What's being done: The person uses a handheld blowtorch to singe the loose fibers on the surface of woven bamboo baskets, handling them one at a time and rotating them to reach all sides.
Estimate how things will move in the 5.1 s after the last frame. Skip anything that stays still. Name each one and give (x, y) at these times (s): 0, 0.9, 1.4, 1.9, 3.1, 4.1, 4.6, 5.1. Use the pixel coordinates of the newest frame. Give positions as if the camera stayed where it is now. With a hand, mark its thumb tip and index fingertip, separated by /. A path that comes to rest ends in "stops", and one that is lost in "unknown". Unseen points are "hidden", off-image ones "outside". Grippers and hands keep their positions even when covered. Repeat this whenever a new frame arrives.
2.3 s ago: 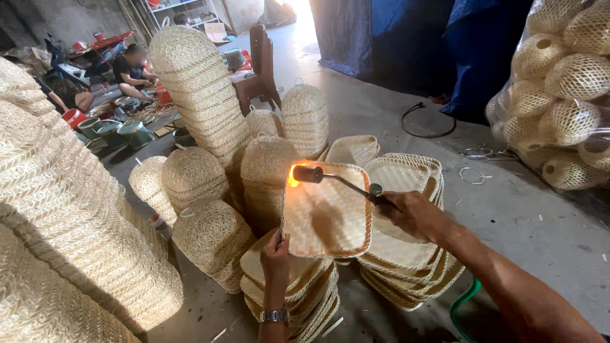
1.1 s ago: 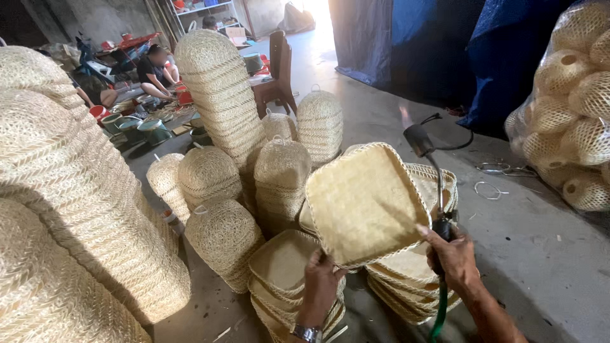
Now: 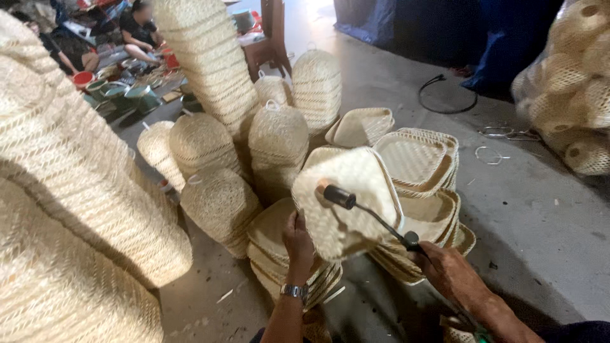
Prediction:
handheld blowtorch with green hose: (385, 226) (404, 237) (415, 212) (422, 196) (411, 219) (434, 186) (384, 207) (409, 220)
square woven bamboo tray: (345, 202) (299, 179) (310, 191) (323, 200) (325, 204) (368, 249) (353, 249) (323, 205)
left hand: (301, 211)/(306, 209) (265, 212)/(267, 208) (271, 209)/(276, 207) (281, 209)/(283, 205) (279, 208)/(283, 206) (313, 215)/(316, 209) (380, 243)/(371, 244) (280, 219)/(291, 222)
right hand: (414, 259)/(413, 252) (433, 261)/(426, 256) (443, 238)/(445, 238) (444, 224)/(447, 223) (442, 246)/(438, 244) (428, 237)/(433, 231) (384, 258)/(389, 250) (428, 253)/(424, 264)

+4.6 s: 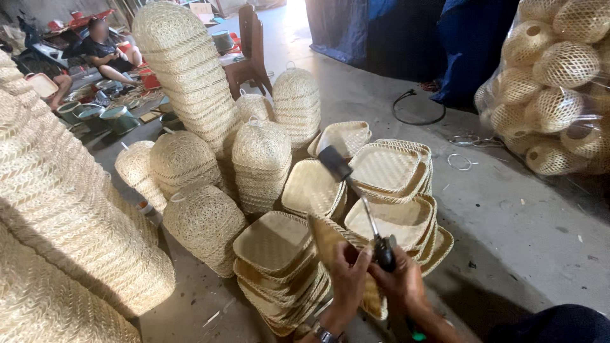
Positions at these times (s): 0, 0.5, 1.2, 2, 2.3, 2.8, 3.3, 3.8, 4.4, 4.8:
handheld blowtorch with green hose: (368, 213) (391, 224) (394, 217) (403, 222) (394, 241) (396, 228) (370, 226) (422, 179) (429, 193) (446, 182)
square woven bamboo tray: (341, 257) (309, 215) (297, 213) (292, 209) (291, 200) (277, 201) (296, 200) (326, 205) (392, 250) (371, 260)
left hand: (366, 248)/(358, 250) (268, 231)/(279, 233) (244, 236)/(252, 235) (237, 240)/(246, 233) (241, 235)/(251, 226) (233, 237)/(237, 225) (256, 238)/(258, 229) (300, 258)/(286, 244) (305, 243)/(301, 221) (314, 252)/(328, 260)
right hand: (372, 264)/(376, 256) (412, 255)/(409, 266) (421, 250)/(423, 272) (431, 252)/(437, 272) (421, 267)/(427, 291) (423, 248)/(427, 259) (401, 251)/(399, 256) (416, 220)/(408, 220) (457, 252)/(460, 248) (463, 232)/(467, 235)

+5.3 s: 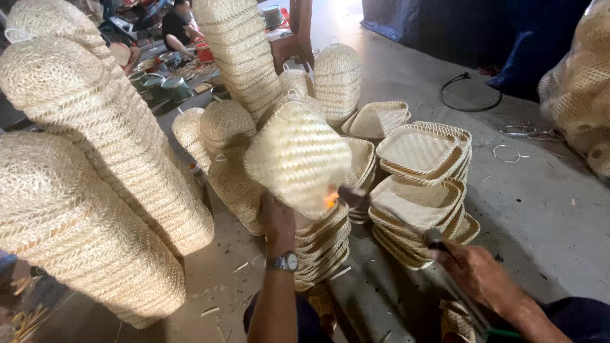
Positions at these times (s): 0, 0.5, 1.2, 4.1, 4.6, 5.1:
handheld blowtorch with green hose: (405, 224) (404, 218) (432, 196) hidden hidden (396, 132)
square woven bamboo tray: (298, 160) (312, 162) (304, 159) outside outside hidden
left hand: (274, 193)/(272, 191) (269, 191)/(278, 194) (251, 174)/(258, 170) outside outside outside
right hand: (439, 258)/(432, 255) (443, 244)/(430, 239) (462, 233)/(458, 233) unknown

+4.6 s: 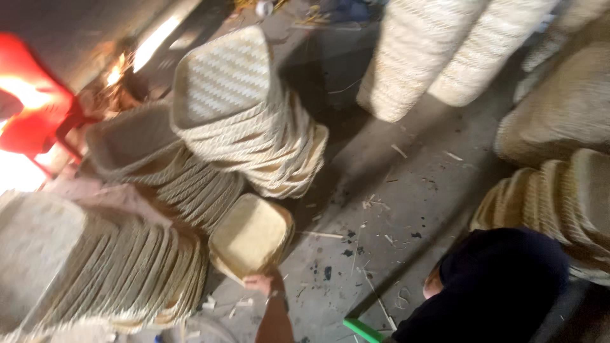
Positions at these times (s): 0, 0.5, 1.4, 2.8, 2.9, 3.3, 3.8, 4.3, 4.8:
square woven bamboo tray: (593, 206) (593, 206) (583, 195) outside outside outside outside outside outside
left hand: (280, 273)/(262, 264) (359, 202)/(344, 189) (524, 185)/(511, 189) (609, 159)/outside (604, 157)/(607, 156) (602, 153)/(605, 154) (605, 157)/outside outside/(593, 181) outside

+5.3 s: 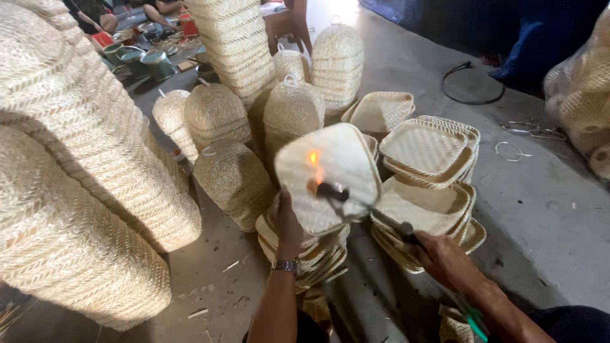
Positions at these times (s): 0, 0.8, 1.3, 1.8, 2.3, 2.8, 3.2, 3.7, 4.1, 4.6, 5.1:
handheld blowtorch with green hose: (378, 214) (394, 201) (385, 217) (414, 207) (380, 186) (440, 169) (447, 172) (446, 202) (433, 207) (456, 206) (405, 234)
square woven bamboo tray: (327, 178) (302, 169) (302, 172) (310, 181) (333, 198) (355, 225) (381, 239) (367, 197) (346, 196) (346, 196) (339, 176)
left hand: (285, 193)/(294, 193) (267, 198)/(269, 193) (264, 193)/(272, 204) (269, 197)/(270, 192) (289, 194)/(295, 192) (302, 197)/(306, 193) (326, 196)/(321, 193) (364, 184)/(362, 188) (310, 187)/(316, 198) (295, 195)/(307, 204) (289, 194)/(290, 188)
right hand: (406, 247)/(411, 249) (418, 233)/(416, 232) (411, 244)/(414, 246) (434, 231)/(430, 229) (406, 215)/(402, 212) (434, 215)/(441, 216) (436, 224)/(439, 225) (457, 244)/(455, 242) (462, 250)/(452, 245) (479, 248)/(477, 266) (449, 280)/(431, 273)

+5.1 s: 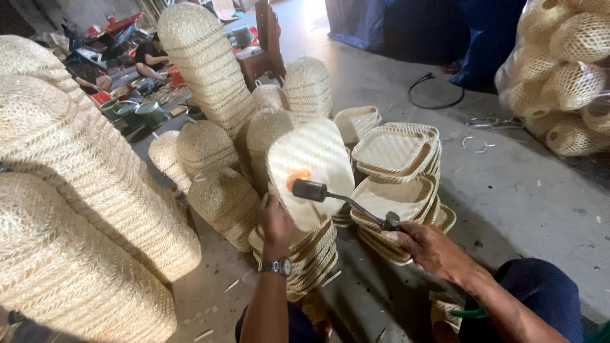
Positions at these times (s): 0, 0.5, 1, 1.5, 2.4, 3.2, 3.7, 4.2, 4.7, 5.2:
handheld blowtorch with green hose: (362, 208) (376, 222) (392, 165) (395, 193) (362, 162) (352, 172) (394, 204) (369, 175) (375, 195) (377, 180)
square woven bamboo tray: (311, 173) (271, 156) (278, 166) (277, 165) (305, 174) (300, 185) (274, 176) (296, 189) (294, 190) (274, 193)
left hand: (269, 192)/(271, 190) (236, 192)/(245, 179) (226, 194)/(235, 180) (228, 193)/(236, 180) (266, 196)/(266, 194) (260, 199)/(265, 194) (228, 200)/(239, 190) (269, 207)/(267, 195) (272, 213)/(277, 211) (288, 239)/(290, 231)
right hand: (398, 237)/(388, 237) (409, 246)/(414, 257) (420, 190)/(414, 187) (427, 216)/(424, 219) (399, 191)/(394, 189) (392, 191)/(387, 192) (427, 224)/(424, 223) (395, 201)/(394, 207) (411, 216)/(408, 215) (407, 198)/(411, 208)

